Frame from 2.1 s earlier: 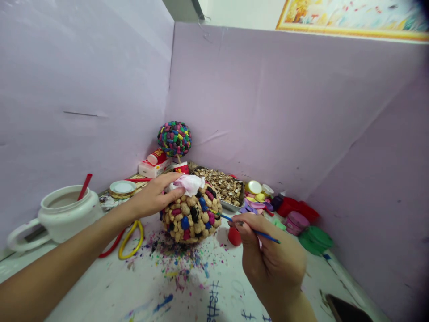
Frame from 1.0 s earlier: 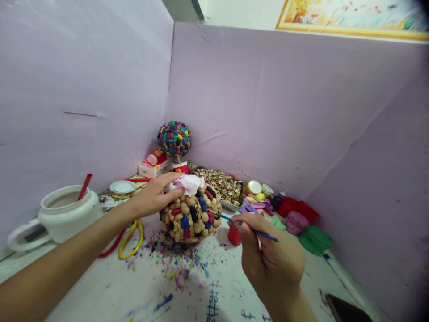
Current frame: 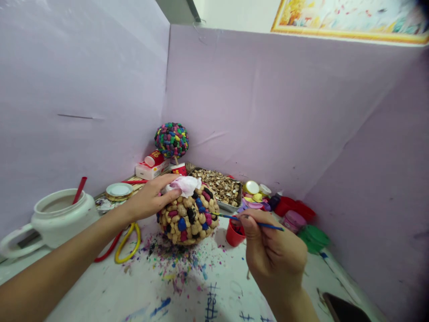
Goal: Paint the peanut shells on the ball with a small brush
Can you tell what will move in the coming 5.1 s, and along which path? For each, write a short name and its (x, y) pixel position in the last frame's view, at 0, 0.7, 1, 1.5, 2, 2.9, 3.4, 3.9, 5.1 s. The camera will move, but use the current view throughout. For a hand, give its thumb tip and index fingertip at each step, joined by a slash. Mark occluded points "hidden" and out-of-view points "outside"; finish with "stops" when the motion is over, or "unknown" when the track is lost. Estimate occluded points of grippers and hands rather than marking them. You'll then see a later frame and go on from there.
small blue paintbrush: (247, 221) (247, 218) (248, 217) (248, 218) (248, 222) (238, 227) (235, 227) (262, 232) (249, 228)
left hand: (181, 189)/(183, 178) (182, 189)/(183, 178) (183, 189)/(183, 177) (183, 189)/(184, 177) (182, 190)/(182, 177) (180, 191)/(184, 182) (180, 191)/(185, 181) (171, 194)/(183, 181) (176, 195)/(186, 181)
right hand: (246, 217)/(238, 220) (248, 213)/(240, 218) (250, 213)/(241, 218) (251, 214)/(242, 219) (245, 218)/(238, 220) (236, 222)/(231, 225) (234, 223)/(228, 227) (264, 227)/(254, 229) (254, 226)/(241, 229)

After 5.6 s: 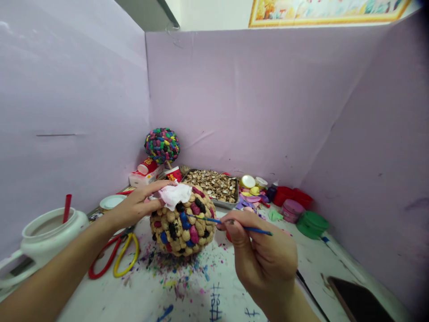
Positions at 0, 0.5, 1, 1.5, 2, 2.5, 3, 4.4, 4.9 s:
small blue paintbrush: (229, 224) (229, 223) (229, 225) (229, 226) (228, 223) (228, 222) (227, 225) (240, 221) (223, 232)
right hand: (231, 220)/(219, 226) (236, 220)/(224, 224) (235, 226)/(218, 225) (236, 226)/(219, 228) (234, 224)/(219, 225) (234, 221)/(220, 226) (234, 221)/(219, 227) (242, 218)/(230, 221) (223, 227)/(211, 232)

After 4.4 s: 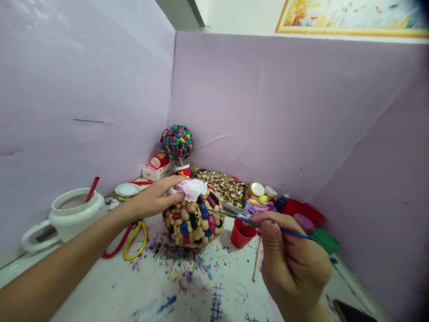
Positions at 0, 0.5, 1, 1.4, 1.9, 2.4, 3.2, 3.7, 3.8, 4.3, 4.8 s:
small blue paintbrush: (264, 225) (246, 233) (236, 233) (237, 235) (228, 238) (234, 233) (235, 237) (258, 227) (281, 224) (270, 210) (251, 218)
crumpled pink-stained tissue: (192, 189) (192, 189) (191, 189) (191, 188) (191, 188) (191, 187) (191, 188) (187, 188) (184, 187) (182, 189) (183, 185)
left hand: (186, 194)/(190, 181) (185, 194)/(189, 181) (185, 193)/(189, 181) (184, 194)/(189, 181) (184, 193)/(189, 181) (184, 193)/(189, 180) (184, 193)/(189, 180) (179, 192)/(188, 181) (174, 193)/(187, 182) stops
right hand: (266, 223)/(254, 224) (246, 229)/(234, 231) (236, 227)/(226, 227) (238, 227)/(228, 232) (228, 236)/(218, 235) (233, 237)/(223, 228) (234, 237)/(223, 232) (258, 227)/(245, 223) (278, 222)/(267, 217) (270, 202)/(268, 209) (251, 216)/(251, 225)

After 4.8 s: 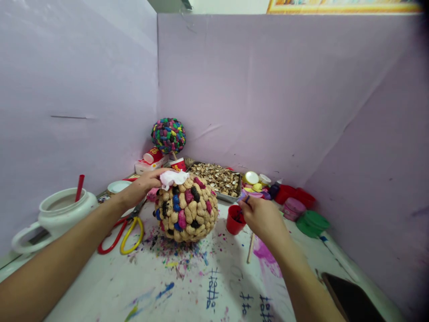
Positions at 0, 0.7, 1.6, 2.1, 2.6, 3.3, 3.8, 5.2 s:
small blue paintbrush: (243, 206) (286, 187) (238, 203) (237, 206) (238, 204) (238, 206) (236, 206) (234, 206)
right hand: (243, 203)/(243, 212) (287, 178)/(281, 184) (245, 199)/(236, 207) (244, 199)/(235, 210) (242, 200)/(234, 207) (245, 198)/(241, 215) (242, 201)/(235, 208) (240, 203)/(231, 210)

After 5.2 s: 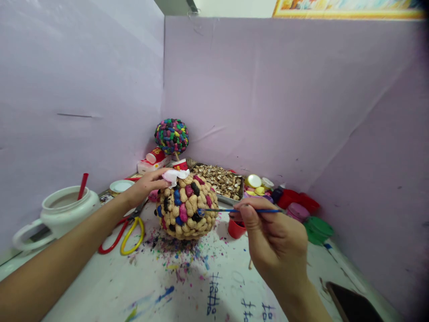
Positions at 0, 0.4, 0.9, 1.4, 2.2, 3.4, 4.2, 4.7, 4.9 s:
small blue paintbrush: (239, 210) (242, 209) (249, 208) (248, 210) (249, 209) (245, 210) (245, 209) (244, 211) (243, 211)
right hand: (246, 207)/(236, 214) (251, 203)/(243, 215) (257, 202)/(249, 210) (247, 204)/(253, 219) (255, 203)/(247, 214) (252, 203)/(245, 214) (253, 202)/(244, 211) (252, 206)/(242, 213) (248, 206)/(241, 214)

